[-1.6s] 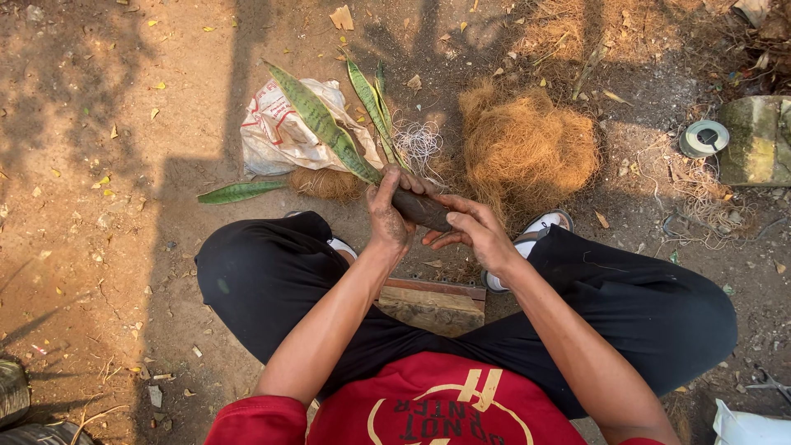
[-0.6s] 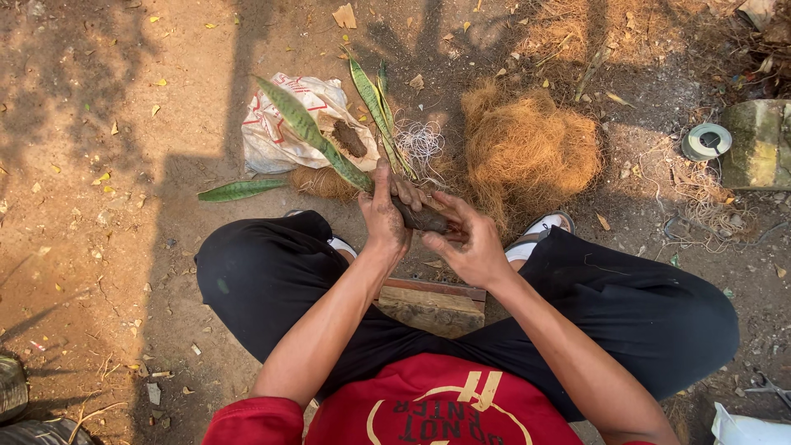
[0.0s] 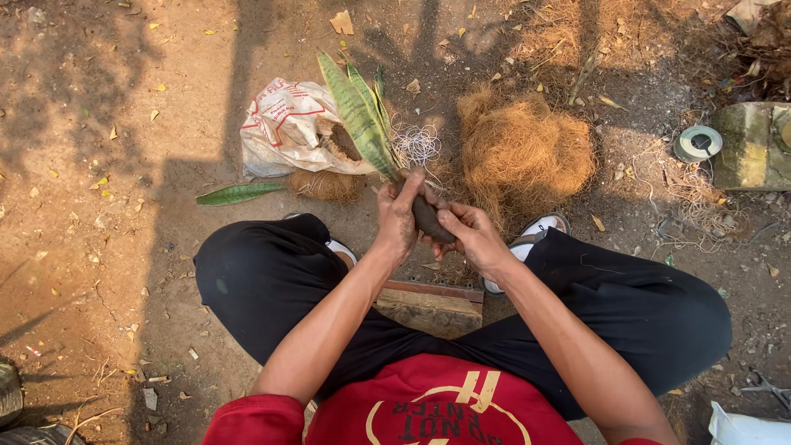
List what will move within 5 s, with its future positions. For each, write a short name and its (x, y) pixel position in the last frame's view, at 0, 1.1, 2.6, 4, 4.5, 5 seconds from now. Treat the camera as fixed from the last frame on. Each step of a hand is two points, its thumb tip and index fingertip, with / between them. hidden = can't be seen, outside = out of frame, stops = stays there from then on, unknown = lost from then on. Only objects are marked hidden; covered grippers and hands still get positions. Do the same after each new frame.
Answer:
snake plant leaf with soil-packed base: (392, 173) (395, 168) (423, 171) (402, 176) (408, 176) (410, 175)
left hand: (418, 174)/(415, 188) (428, 169)/(456, 173) (455, 204)/(460, 185) (435, 179)/(447, 171) (433, 178)/(454, 185) (434, 176)/(452, 182)
right hand: (441, 216)/(430, 219) (434, 226)/(441, 205) (435, 237)/(442, 234) (428, 237)/(444, 207) (433, 233)/(433, 217) (433, 237)/(452, 204)

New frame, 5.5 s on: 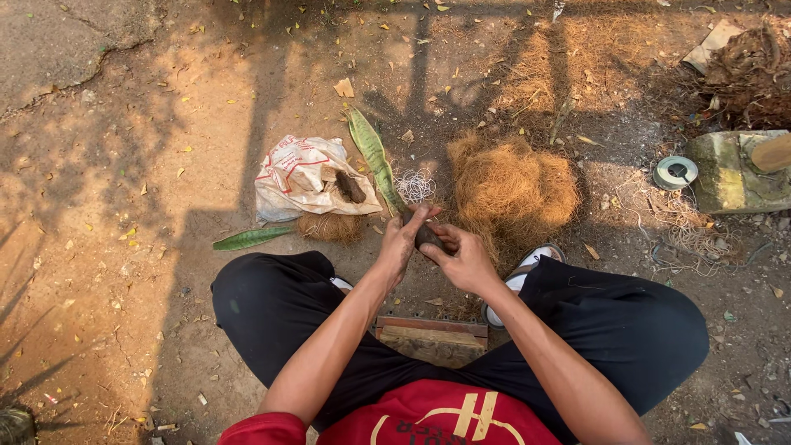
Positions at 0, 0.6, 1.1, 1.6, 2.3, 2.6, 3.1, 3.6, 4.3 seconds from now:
snake plant leaf with soil-packed base: (395, 204) (395, 193) (393, 191) (391, 194) (394, 202) (392, 201) (401, 199) (401, 198) (413, 190)
left hand: (420, 207)/(425, 213) (418, 207)/(419, 199) (423, 211)/(413, 192) (411, 204)/(416, 200) (413, 208)/(424, 217) (409, 203)/(422, 207) (422, 209)/(428, 207) stops
right hand: (422, 250)/(433, 229) (425, 243)/(438, 229) (426, 239)/(448, 216) (427, 240)/(442, 222) (423, 243)/(441, 218) (425, 246)/(436, 225) (423, 246)/(439, 224) (429, 245)/(442, 228) (437, 236)/(445, 225)

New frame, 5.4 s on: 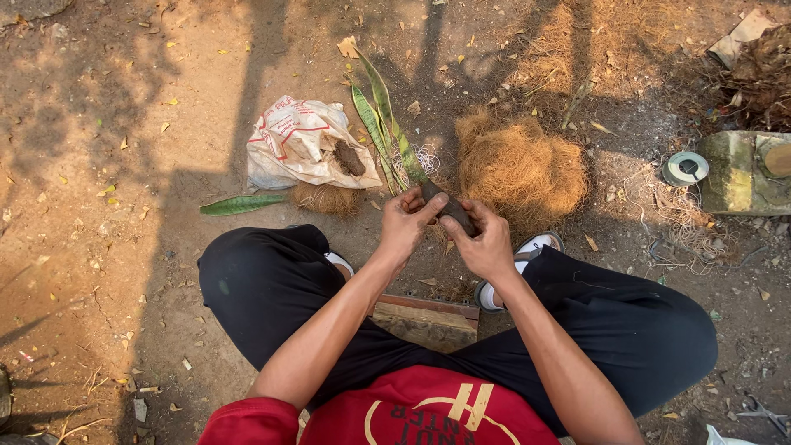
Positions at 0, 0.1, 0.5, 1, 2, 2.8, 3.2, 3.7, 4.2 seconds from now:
snake plant leaf with soil-packed base: (417, 173) (417, 173) (415, 171) (421, 173) (414, 182) (405, 194) (394, 186) (376, 189) (368, 186)
left hand: (443, 199)/(438, 197) (445, 201)/(441, 198) (442, 200)/(435, 194) (427, 190)/(426, 188) (440, 200)/(447, 191) (437, 201)/(451, 208) (418, 188)/(420, 195) (397, 181)/(397, 196) (387, 182)/(388, 196)
right hand: (444, 222)/(457, 209) (448, 219)/(455, 208) (442, 223)/(456, 204) (445, 223)/(456, 205) (451, 222)/(445, 218) (436, 233)/(431, 233) (451, 223)/(441, 233) (382, 181)/(388, 180) (356, 182)/(375, 167)

